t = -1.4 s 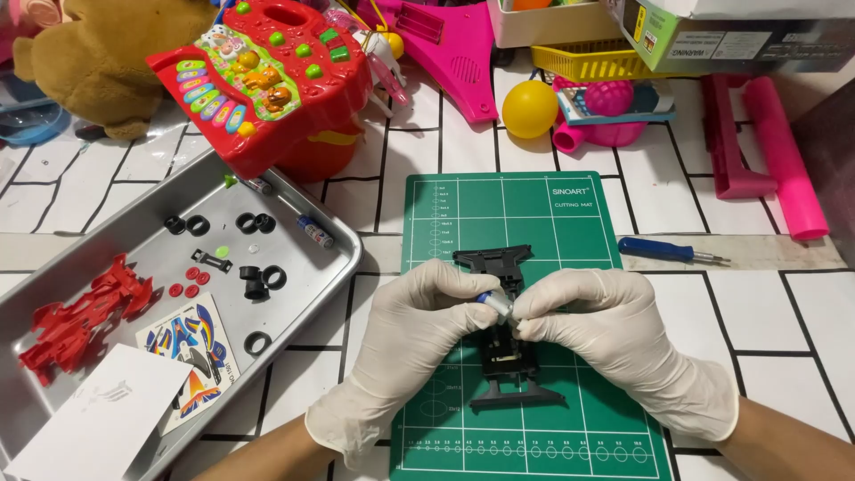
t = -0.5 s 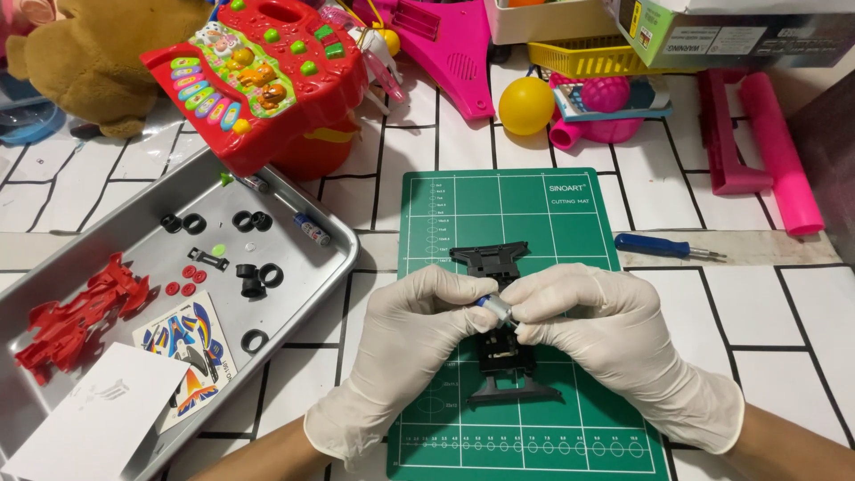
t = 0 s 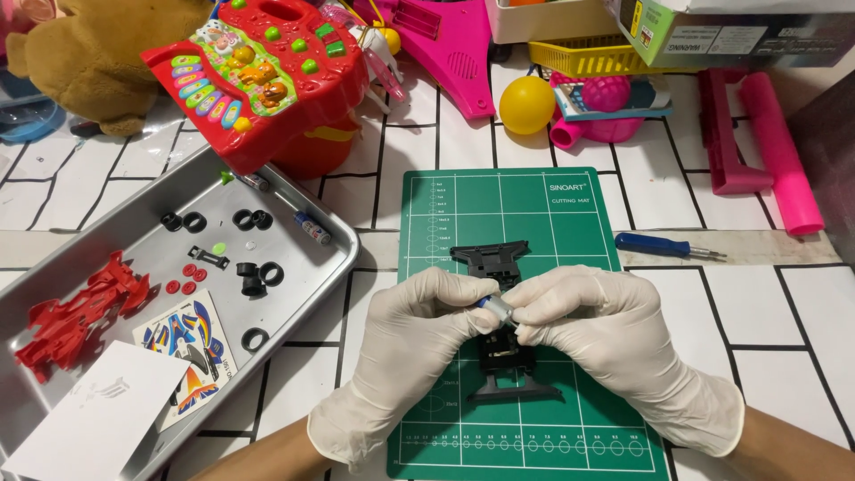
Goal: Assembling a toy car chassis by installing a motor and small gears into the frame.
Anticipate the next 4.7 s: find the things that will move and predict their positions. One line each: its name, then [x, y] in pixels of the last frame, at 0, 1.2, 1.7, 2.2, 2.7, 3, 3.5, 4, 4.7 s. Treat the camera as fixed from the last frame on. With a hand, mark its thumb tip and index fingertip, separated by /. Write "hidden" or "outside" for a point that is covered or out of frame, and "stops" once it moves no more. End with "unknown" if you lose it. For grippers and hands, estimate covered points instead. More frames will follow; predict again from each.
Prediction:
small silver motor with blue cap: [497, 309] [494, 307] [500, 304] [507, 336] [506, 338] [509, 344] [509, 349] [509, 348] [523, 348]
left hand: [499, 321]/[489, 293] [497, 320]/[486, 293] [506, 313]/[509, 282] [517, 348]/[512, 252] [520, 355]/[516, 262] [521, 363]/[523, 272] [522, 368]/[529, 284] [524, 371]/[531, 288] [517, 336]/[535, 281]
right hand: [513, 338]/[525, 324] [508, 339]/[520, 319] [514, 345]/[536, 259] [490, 381]/[486, 297] [488, 369]/[486, 315] [493, 374]/[486, 319] [495, 374]/[493, 327] [496, 375]/[492, 325] [501, 380]/[495, 313]

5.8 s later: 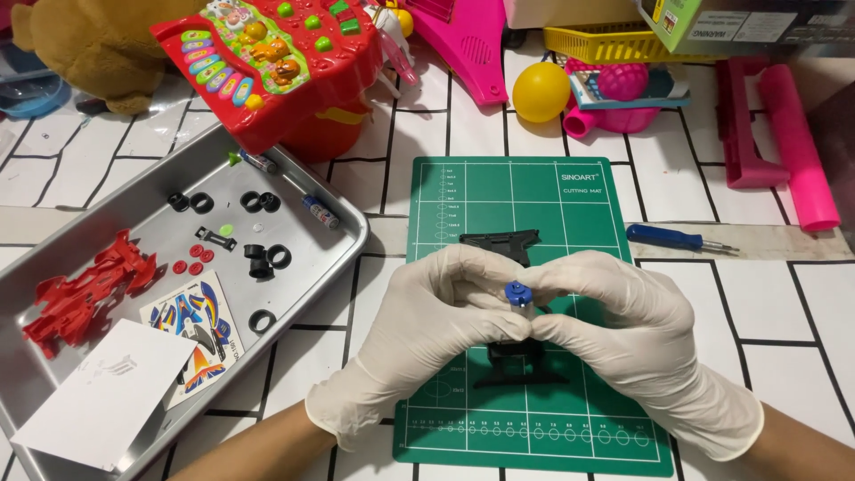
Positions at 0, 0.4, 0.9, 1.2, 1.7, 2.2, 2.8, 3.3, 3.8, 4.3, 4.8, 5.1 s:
small silver motor with blue cap: [520, 297] [524, 297] [528, 298] [528, 299] [529, 299] [531, 298] [531, 297] [532, 295] [513, 332] stops
left hand: [528, 332]/[519, 285] [531, 320]/[525, 282] [526, 320]/[524, 281] [526, 321]/[521, 281] [525, 320]/[524, 283] [527, 321]/[523, 281] [529, 317]/[524, 278] [513, 306]/[510, 245] [500, 328]/[506, 304] [500, 335]/[508, 320] [505, 339]/[507, 320] [502, 344]/[502, 326]
right hand: [525, 325]/[534, 280] [526, 317]/[529, 278] [526, 319]/[536, 280] [525, 317]/[535, 283] [528, 316]/[537, 280] [529, 316]/[534, 284] [532, 319]/[538, 278] [538, 310]/[541, 281] [518, 328]/[513, 318] [522, 330]/[506, 331] stops

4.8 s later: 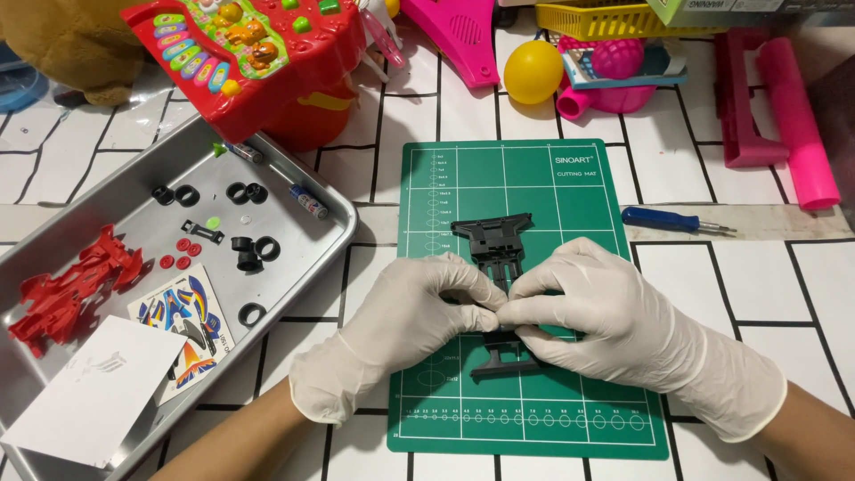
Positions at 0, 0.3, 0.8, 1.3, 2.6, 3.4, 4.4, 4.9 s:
black toy car chassis: [504, 295] [504, 295] [504, 295] [504, 295] [514, 280] [505, 280] [503, 283] [514, 279]
left hand: [498, 326]/[499, 307] [496, 331]/[495, 314] [507, 325]/[506, 302] [505, 324]/[498, 315] [506, 327]/[485, 245] [520, 334]/[513, 308] [517, 332]/[509, 314] [501, 303]/[488, 268]
right hand: [516, 320]/[499, 319] [512, 318]/[499, 323] [520, 320]/[517, 309] [514, 324]/[514, 316] [542, 289]/[538, 274] [535, 290]/[554, 293] [532, 295]/[554, 297] [540, 278]/[559, 281]

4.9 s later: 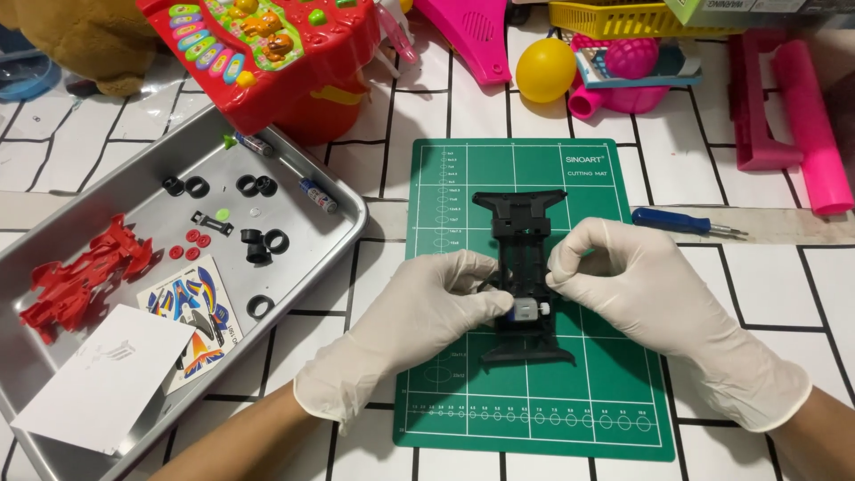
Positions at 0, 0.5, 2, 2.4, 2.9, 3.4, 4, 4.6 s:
red toy car body shell: [88, 277] [88, 277] [84, 258] [96, 265] stops
thin metal axle: hidden hidden hidden hidden hidden hidden [558, 282] [577, 242]
left hand: [509, 300]/[495, 266] [490, 292]/[488, 266] [80, 286]/[127, 252] [111, 259]/[118, 243] [124, 258]/[137, 272] [230, 262]/[236, 268] [555, 292]/[548, 299] [311, 200]/[311, 209]
right hand: [548, 277]/[567, 281] [549, 272]/[558, 278] [555, 246]/[542, 223] [553, 246]/[539, 225] [551, 248]/[535, 230] [560, 244]/[545, 226] [547, 328]/[575, 296] [565, 263]/[565, 212]

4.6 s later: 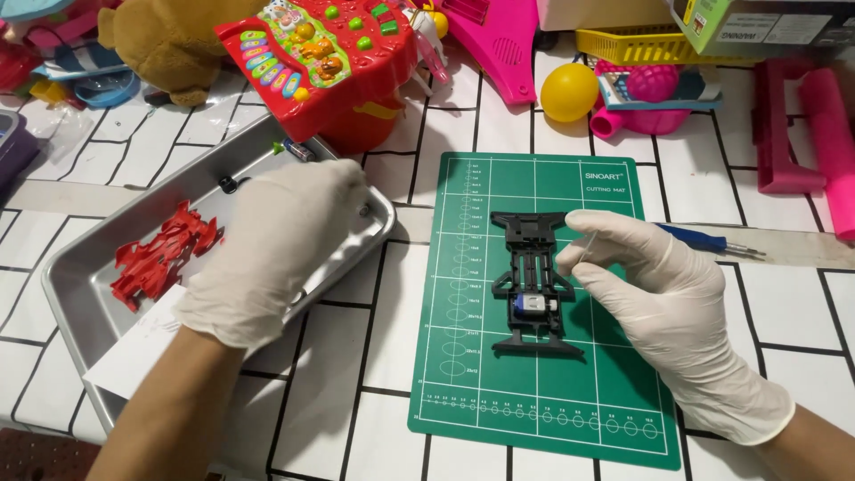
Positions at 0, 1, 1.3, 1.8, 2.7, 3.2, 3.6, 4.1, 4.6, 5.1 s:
small black wheel: hidden [525, 245] [534, 244] [531, 260] [533, 273] [535, 282] [536, 291] [534, 295] stops
thin metal axle: [585, 249] [560, 245] [558, 252] [547, 265] [550, 278] [552, 287] [549, 291] [546, 297] [543, 303] hidden
left hand: [345, 200]/[344, 209] [524, 257]/[545, 226] [539, 262]/[541, 219] [532, 273]/[537, 240] [539, 282]/[549, 255] [536, 294]/[547, 255] [539, 305]/[544, 263] [523, 297]/[544, 276] [538, 324]/[541, 275] [540, 323]/[544, 269]
right hand: [573, 267]/[574, 219] [576, 259]/[558, 256] [574, 262]/[559, 258] [563, 271]/[554, 260] [562, 284]/[545, 293] [566, 293]/[552, 293] [599, 285]/[560, 274] [562, 298]/[544, 300] [566, 302]/[551, 286] [563, 300]/[552, 290]

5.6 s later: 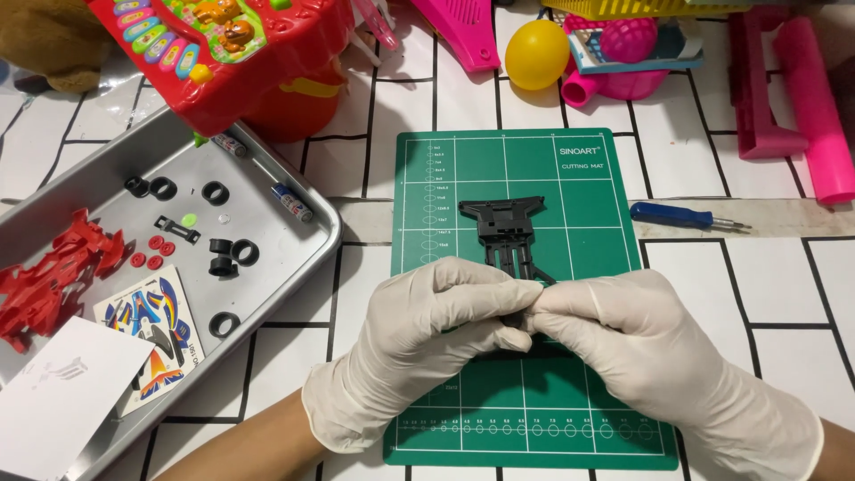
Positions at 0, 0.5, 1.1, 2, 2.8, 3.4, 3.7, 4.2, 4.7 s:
left hand: [529, 340]/[531, 286] [523, 368]/[525, 309] [525, 338]/[530, 298] [516, 335]/[527, 288] [533, 360]/[535, 278] [516, 348]/[536, 305] [516, 333]/[525, 293] [513, 346]/[524, 298] [528, 345]/[522, 290]
right hand: [540, 320]/[530, 330] [566, 334]/[540, 316] [529, 325]/[517, 356] [540, 324]/[535, 319] [552, 323]/[538, 342] [538, 333]/[537, 358] [535, 318]/[528, 325] [540, 321]/[537, 325] [548, 306]/[540, 301]

